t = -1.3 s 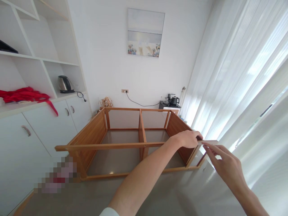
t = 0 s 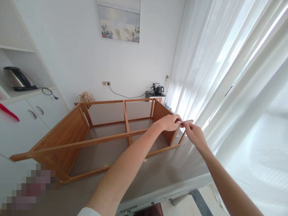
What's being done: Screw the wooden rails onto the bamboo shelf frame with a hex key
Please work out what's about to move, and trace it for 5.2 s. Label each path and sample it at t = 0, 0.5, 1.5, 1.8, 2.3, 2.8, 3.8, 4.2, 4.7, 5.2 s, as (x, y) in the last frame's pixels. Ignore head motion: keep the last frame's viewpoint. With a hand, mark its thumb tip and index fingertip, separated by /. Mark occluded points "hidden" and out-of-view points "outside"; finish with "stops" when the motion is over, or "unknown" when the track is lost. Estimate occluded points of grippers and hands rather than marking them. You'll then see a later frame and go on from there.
small metal hex key: (183, 123) (183, 122) (183, 123) (183, 123) (183, 123) (186, 132) (190, 147) (190, 147) hidden hidden
left hand: (181, 121)/(182, 122) (182, 122)/(182, 122) (182, 122)/(182, 122) (182, 122)/(182, 122) (182, 122)/(182, 122) (181, 122)/(182, 122) (181, 122)/(182, 121) (182, 122)/(182, 122) (182, 155)/(187, 156) (112, 190)/(119, 186)
right hand: (185, 122)/(182, 128) (182, 124)/(183, 126) (184, 125)/(184, 126) (183, 124)/(183, 126) (186, 127)/(186, 129) (192, 134)/(192, 134) (191, 147)/(190, 147) (195, 150)/(195, 145) (192, 163)/(189, 161) (165, 173)/(163, 165)

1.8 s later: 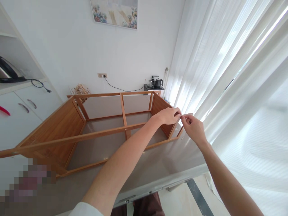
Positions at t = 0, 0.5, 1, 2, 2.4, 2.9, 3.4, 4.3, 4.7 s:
small metal hex key: (182, 116) (182, 116) (184, 126) (188, 140) (188, 139) hidden hidden (175, 143) (173, 143)
left hand: (181, 116)/(181, 115) (182, 115)/(182, 116) (181, 115)/(181, 115) (181, 115)/(182, 115) (181, 116)/(182, 116) (183, 150)/(187, 150) (110, 183)/(117, 179) (169, 143)/(169, 139) (172, 137)/(169, 133)
right hand: (183, 117)/(182, 120) (186, 121)/(185, 122) (191, 127)/(191, 128) (189, 140)/(188, 140) (193, 143)/(193, 138) (189, 155)/(186, 153) (163, 165)/(162, 158) (176, 142)/(175, 144) (174, 142)/(174, 146)

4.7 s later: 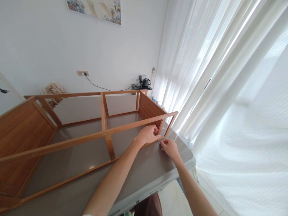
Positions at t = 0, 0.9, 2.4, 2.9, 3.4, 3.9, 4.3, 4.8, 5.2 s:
small metal hex key: (161, 143) (157, 148) (157, 147) (156, 147) (156, 146) (156, 145) (156, 144) (154, 145) (159, 145)
left hand: (159, 137)/(157, 133) (155, 143)/(155, 143) stops
right hand: (161, 141)/(161, 146) (159, 145)/(159, 147) (158, 144)/(158, 147) (158, 144)/(158, 146) (156, 145)/(156, 145) (157, 147)/(155, 146) (159, 148)/(156, 146) (158, 149)/(155, 149) (162, 143)/(163, 143)

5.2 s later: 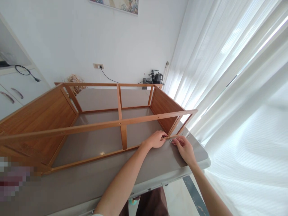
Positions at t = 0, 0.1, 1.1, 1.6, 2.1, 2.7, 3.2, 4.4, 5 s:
small metal hex key: (171, 141) (171, 141) (172, 140) (171, 141) (170, 141) (168, 141) (165, 140) (171, 140) (166, 140)
right hand: (175, 139)/(175, 139) (175, 139)/(175, 139) (175, 138)/(176, 138) (175, 138)/(175, 138) (175, 137)/(176, 139) (169, 144)/(166, 145) (169, 145)/(166, 144) (175, 139)/(175, 138) (168, 144)/(166, 145)

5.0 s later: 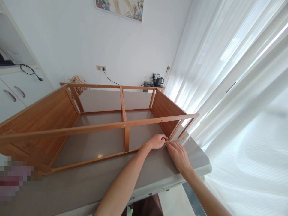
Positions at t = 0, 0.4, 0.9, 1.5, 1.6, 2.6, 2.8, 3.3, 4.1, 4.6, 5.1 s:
small metal hex key: (167, 143) (173, 144) (172, 145) (169, 145) (168, 145) (173, 144) (174, 144) (173, 143) (169, 145) (174, 146) (174, 144)
left hand: (164, 139)/(169, 140) (165, 141)/(169, 140) (165, 141)/(168, 140) (164, 139)/(169, 139) (165, 140)/(169, 140) (169, 143)/(167, 137) (170, 142)/(168, 135) (169, 143)/(168, 134) (173, 139)/(169, 133) stops
right hand: (169, 147)/(167, 149) (176, 143)/(176, 144) (177, 141)/(176, 142) (172, 149)/(168, 147) (172, 148)/(168, 147) (178, 143)/(178, 142) (178, 143)/(178, 143) (177, 143)/(178, 142) (171, 149)/(167, 148) (176, 146)/(175, 145) (178, 144)/(178, 143)

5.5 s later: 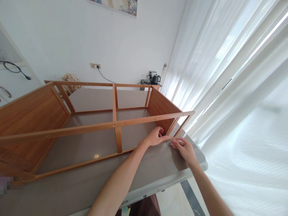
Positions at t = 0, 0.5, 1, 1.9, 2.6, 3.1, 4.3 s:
small metal hex key: (170, 143) (171, 143) (171, 143) (169, 143) (169, 142) (169, 143) (163, 145)
right hand: (174, 140)/(174, 140) (174, 140)/(174, 140) (173, 140)/(174, 140) (174, 141)/(173, 140) (174, 142)/(173, 140) (174, 141)/(173, 140) (164, 151)/(159, 149)

